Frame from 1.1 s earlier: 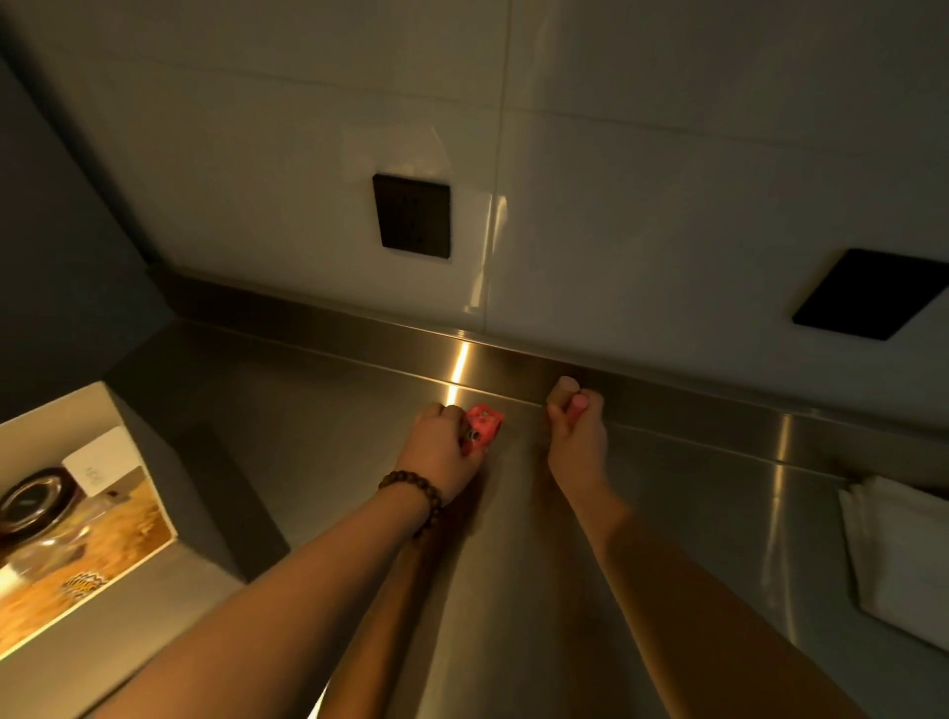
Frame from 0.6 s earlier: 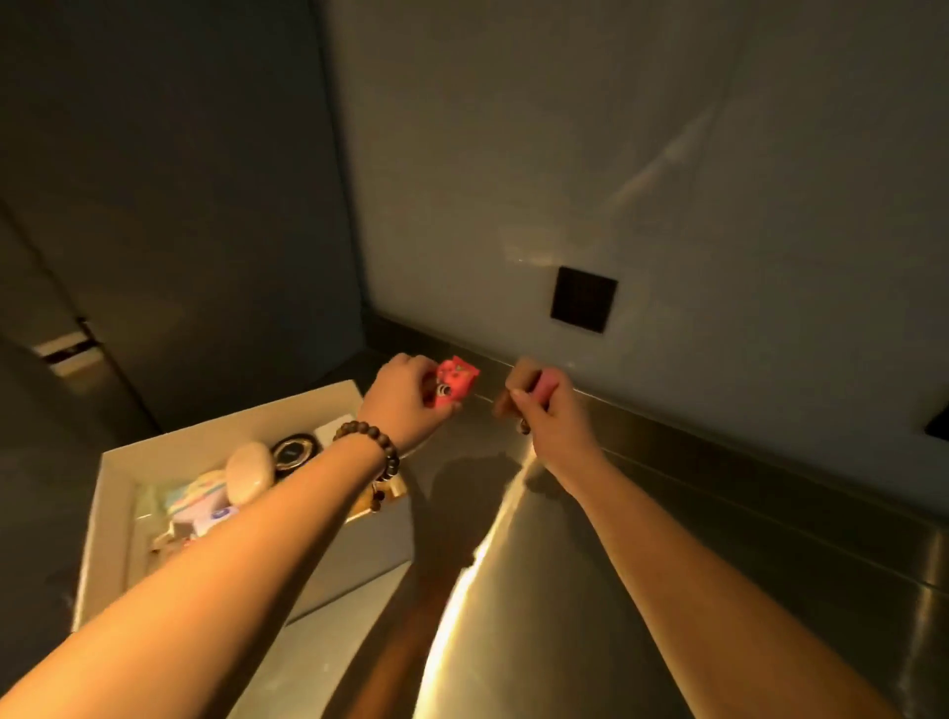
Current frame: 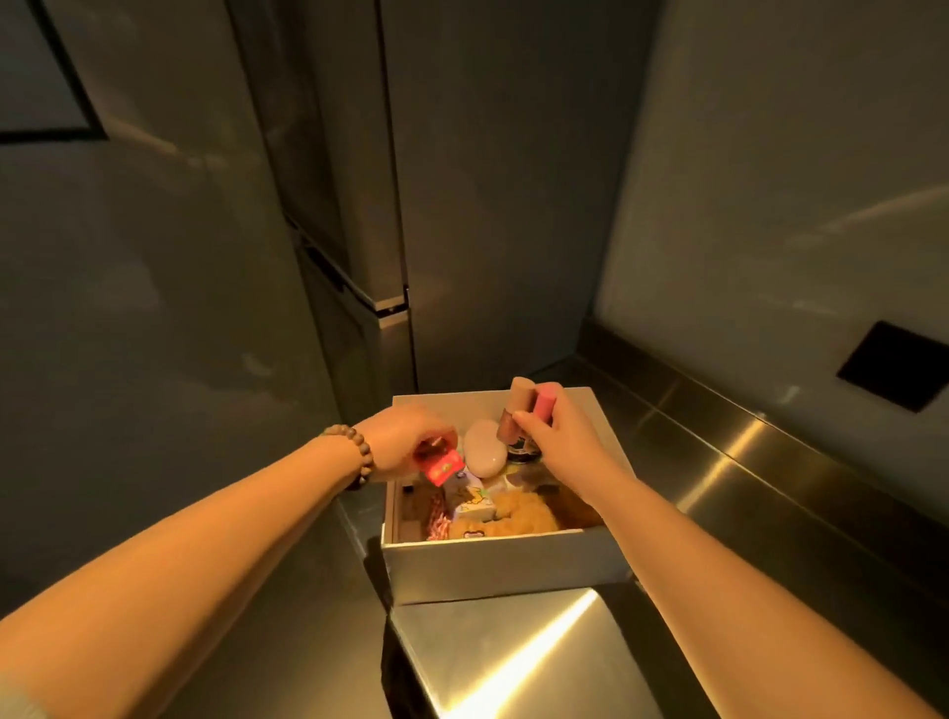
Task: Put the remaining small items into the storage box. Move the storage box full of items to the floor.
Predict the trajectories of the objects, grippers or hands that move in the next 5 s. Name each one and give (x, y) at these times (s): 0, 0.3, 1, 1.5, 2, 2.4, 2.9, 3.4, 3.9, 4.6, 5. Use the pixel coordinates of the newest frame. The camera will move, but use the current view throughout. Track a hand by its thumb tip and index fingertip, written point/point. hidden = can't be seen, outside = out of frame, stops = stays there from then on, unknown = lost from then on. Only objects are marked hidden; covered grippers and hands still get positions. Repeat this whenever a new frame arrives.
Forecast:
white storage box: (507, 497) (507, 497) (507, 497) (507, 497) (507, 497) (507, 497) (520, 500) (572, 549) (585, 588) (512, 622) (261, 702)
red cartoon toy case: (439, 463) (421, 506) (423, 542) stops
beige cosmetic tube: (516, 409) (497, 422) (450, 435) hidden hidden hidden hidden hidden hidden hidden hidden
pink-capped lip gloss tube: (543, 409) (521, 422) (504, 423) (472, 436) (471, 491) (229, 562) stops
left hand: (440, 468)/(455, 448) (423, 482)/(443, 459) (459, 420)/(458, 406) (434, 464)/(433, 455) (440, 479)/(446, 456) (451, 472)/(415, 396) (464, 464)/(433, 413) (518, 507)/(474, 440) (515, 571)/(456, 491) (419, 645)/(370, 538) outside/(10, 700)
right hand: (518, 411)/(521, 405) (497, 418)/(503, 402) (477, 430)/(483, 409) (461, 434)/(456, 418) (468, 498)/(455, 471) (547, 436)/(570, 372) (584, 477)/(597, 431) (657, 553)/(684, 497) (674, 581)/(702, 517) (596, 622)/(630, 527) (323, 677)/(380, 542)

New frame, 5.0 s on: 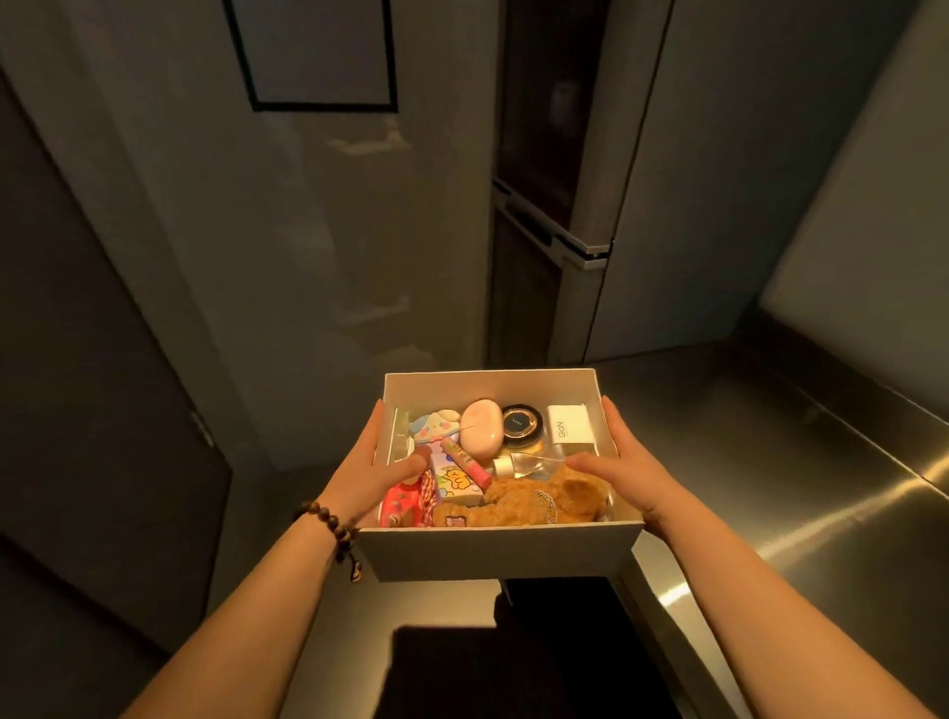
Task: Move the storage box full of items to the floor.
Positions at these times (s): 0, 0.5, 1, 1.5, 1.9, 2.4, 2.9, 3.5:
white storage box: (498, 473) (362, 447) (360, 363) (361, 371) (376, 437) (390, 458) stops
left hand: (434, 448)/(408, 400) (297, 447)/(272, 403) (313, 350)/(289, 328) (319, 370)/(300, 353) (346, 441)/(332, 423) (365, 460)/(351, 444) (374, 480)/(356, 464) (375, 471)/(358, 447)
right hand: (560, 451)/(597, 391) (414, 418)/(441, 360) (399, 352)/(414, 319) (388, 357)/(402, 332) (397, 430)/(407, 407) (409, 454)/(418, 431) (401, 475)/(421, 445) (401, 465)/(421, 439)

